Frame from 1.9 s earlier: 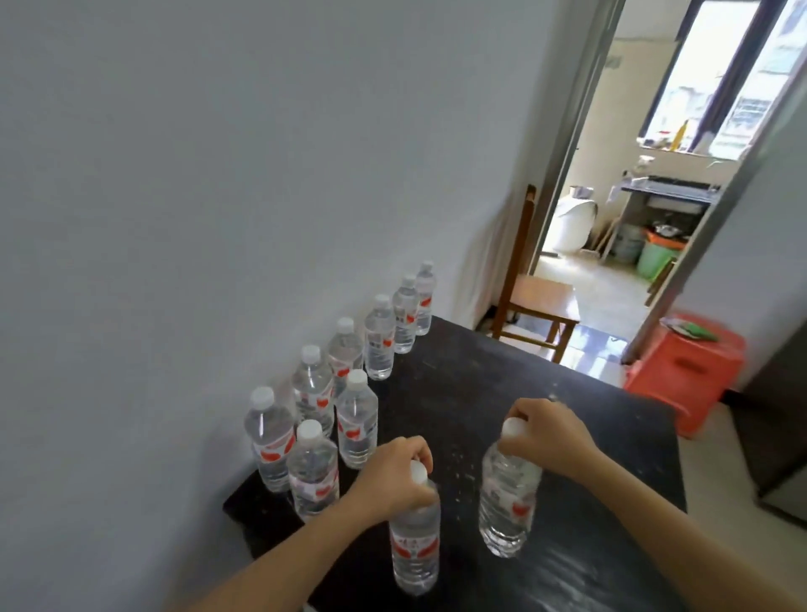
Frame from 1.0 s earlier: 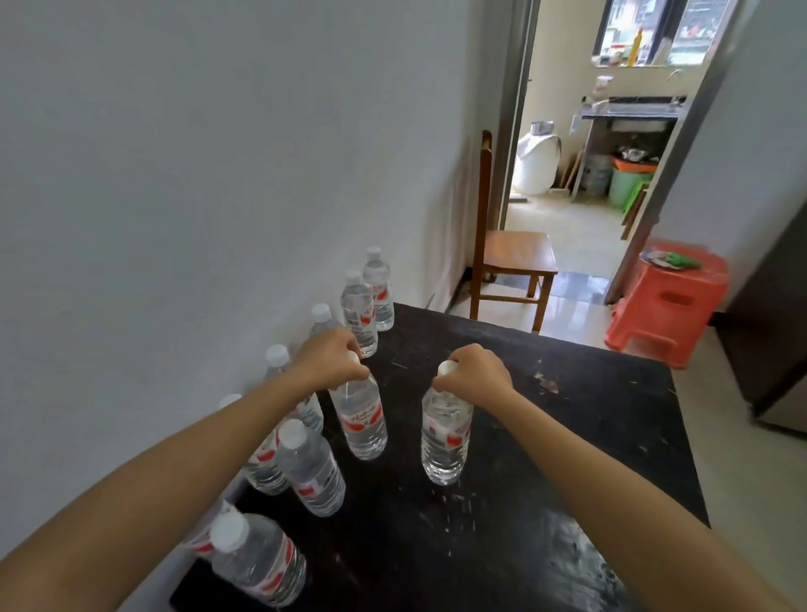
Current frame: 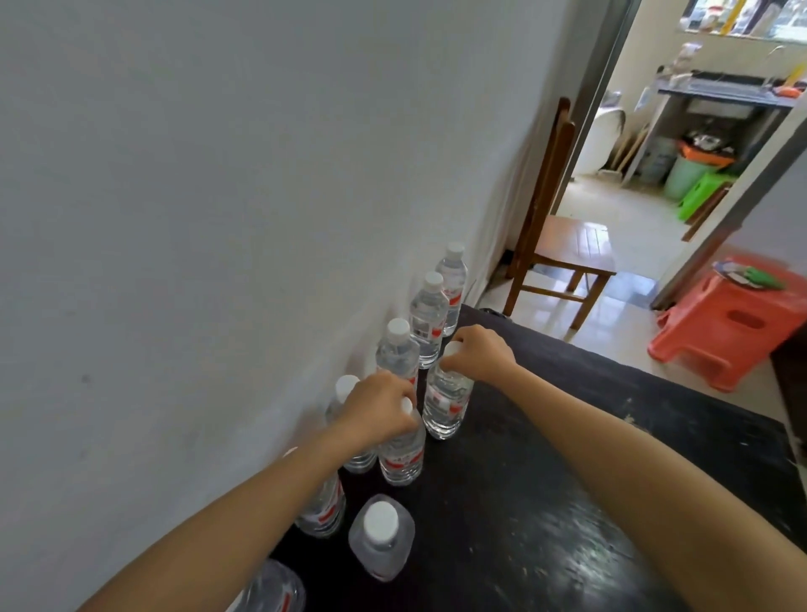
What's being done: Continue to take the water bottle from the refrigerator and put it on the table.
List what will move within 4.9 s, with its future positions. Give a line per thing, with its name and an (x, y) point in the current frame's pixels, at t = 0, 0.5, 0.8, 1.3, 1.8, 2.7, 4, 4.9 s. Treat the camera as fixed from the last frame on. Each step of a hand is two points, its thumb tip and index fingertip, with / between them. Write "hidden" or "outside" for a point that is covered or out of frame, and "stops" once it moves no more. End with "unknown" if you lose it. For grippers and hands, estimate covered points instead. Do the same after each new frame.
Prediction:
left hand: (414, 413)/(414, 403) (422, 411)/(420, 398) (422, 418)/(415, 406) (447, 411)/(423, 387) (401, 462)/(384, 422) outside unknown
right hand: (438, 360)/(448, 354) (437, 369)/(443, 357) (437, 370)/(444, 353) (532, 425)/(549, 398) (575, 518)/(583, 475) unknown

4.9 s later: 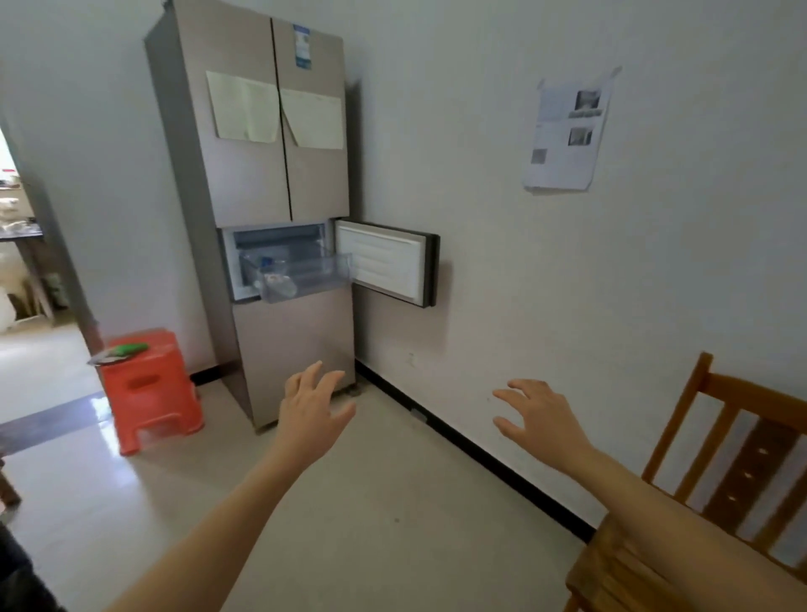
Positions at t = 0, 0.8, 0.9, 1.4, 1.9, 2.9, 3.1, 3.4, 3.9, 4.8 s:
clear water bottle with red label: (282, 285) (282, 285) (282, 285) (282, 285) (282, 285) (282, 285) (282, 285) (280, 287) (279, 308) (276, 273)
clear water bottle with red label: hidden hidden hidden hidden hidden hidden hidden (282, 262) (281, 267) (297, 253)
left hand: (352, 394)/(340, 364) (271, 298)/(261, 286) (272, 294)/(263, 283) (280, 262)/(272, 253) (270, 257)/(263, 252) (275, 257)/(275, 260) (274, 262)/(273, 266) (282, 270)/(276, 276) (287, 288)/(275, 295) (286, 265)/(269, 263)
right hand: (493, 413)/(492, 383) (353, 297)/(351, 285) (352, 294)/(351, 283) (348, 260)/(347, 251) (335, 258)/(334, 252) (284, 256)/(283, 255) (281, 260)/(279, 260) (285, 271)/(283, 275) (281, 276)/(281, 280) (304, 254)/(310, 255)

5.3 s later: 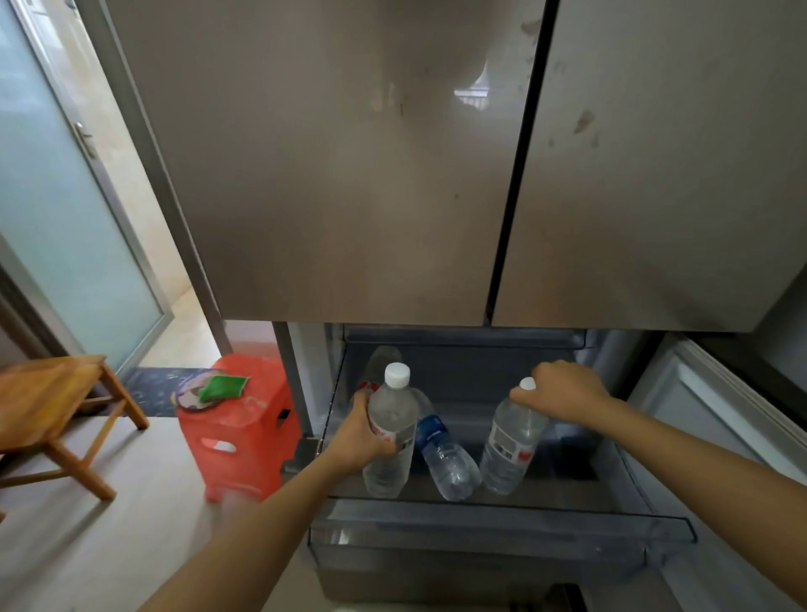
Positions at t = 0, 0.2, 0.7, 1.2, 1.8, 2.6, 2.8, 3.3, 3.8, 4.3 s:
clear water bottle with red label: (391, 432) (397, 439) (378, 445) (384, 450) (406, 413) (549, 452) (550, 535) outside hidden hidden
clear water bottle with red label: (513, 440) (510, 439) (513, 438) (515, 441) (563, 427) outside outside outside hidden hidden
left hand: (401, 444)/(378, 393) (403, 455)/(385, 397) (386, 413)/(369, 398) (399, 404)/(389, 384) (423, 376)/(421, 352) (594, 397)/(600, 370) (612, 486)/(632, 463) outside unknown
right hand: (511, 384)/(546, 398) (508, 379)/(531, 390) (516, 381)/(536, 380) (514, 400)/(533, 394) (554, 367)/(576, 364) outside outside outside unknown

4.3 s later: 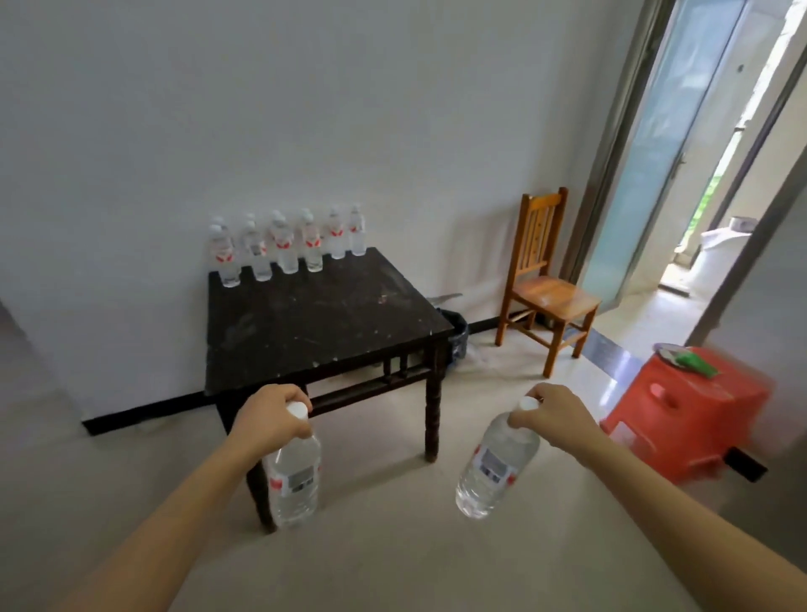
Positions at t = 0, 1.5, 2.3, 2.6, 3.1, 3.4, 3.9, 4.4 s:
clear water bottle with red label: (293, 471) (365, 279) (370, 256) (361, 259) (345, 242) (340, 241) stops
clear water bottle with red label: (496, 463) (456, 269) (439, 249) (413, 243) (372, 234) stops
left hand: (315, 430)/(315, 409) (367, 252)/(363, 246) (369, 235)/(364, 231) (360, 235)/(357, 229) (345, 221)/(341, 219) stops
right hand: (502, 416)/(517, 406) (453, 248)/(457, 242) (435, 236)/(436, 232) (410, 226)/(412, 224) (371, 219)/(371, 218) (363, 220)/(364, 220) stops

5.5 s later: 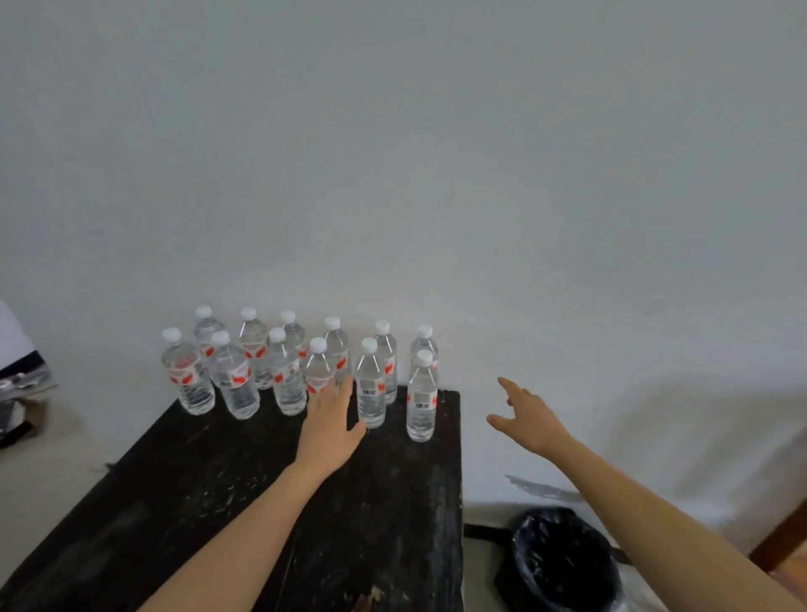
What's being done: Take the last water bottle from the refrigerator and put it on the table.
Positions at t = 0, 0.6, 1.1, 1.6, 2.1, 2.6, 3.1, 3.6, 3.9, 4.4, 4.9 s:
left hand: (367, 418)/(350, 365) (434, 490)/(434, 428) unknown
right hand: (485, 412)/(499, 373) outside/(632, 607) unknown

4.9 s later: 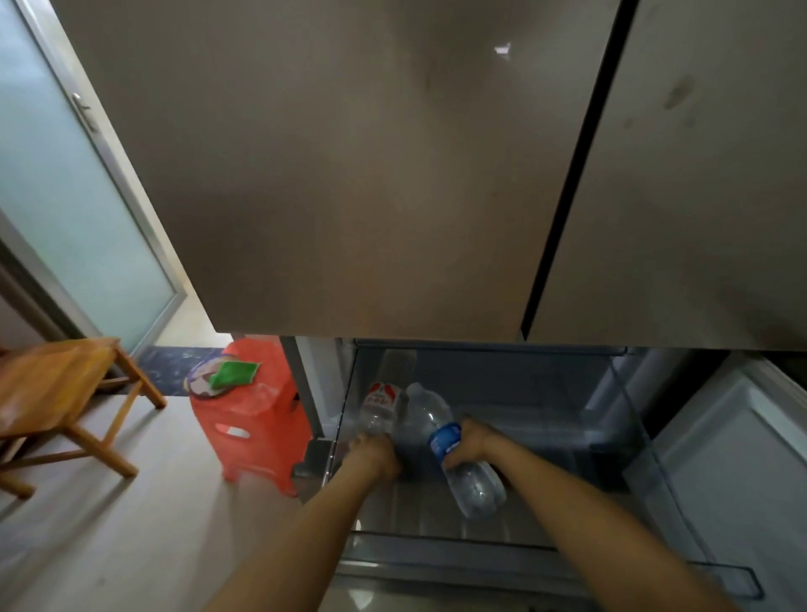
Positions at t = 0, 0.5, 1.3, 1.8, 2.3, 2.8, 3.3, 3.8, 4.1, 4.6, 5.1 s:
clear water bottle with red label: (383, 396) (387, 397) (388, 396) (390, 386) (379, 420) (388, 426) (395, 439) (395, 427) (427, 422) (495, 563) outside
clear water bottle with blue label: (451, 448) (488, 455) (503, 461) (480, 443) (470, 446) (478, 453) (505, 463) (586, 412) (656, 476) (793, 585) outside
left hand: (398, 467)/(383, 439) (395, 458)/(384, 432) (390, 461)/(388, 445) (399, 408)/(394, 394) (395, 363)/(391, 349) (411, 377)/(411, 349) (430, 407)/(428, 379) (419, 377)/(402, 359) (450, 382)/(419, 375) (533, 486)/(497, 486) outside
right hand: (443, 469)/(453, 437) (489, 481)/(473, 422) (466, 462)/(460, 391) (473, 445)/(494, 372) (449, 398)/(465, 373) (480, 405)/(492, 393) (526, 411)/(535, 410) (631, 342)/(628, 324) (718, 369)/(704, 348) outside outside

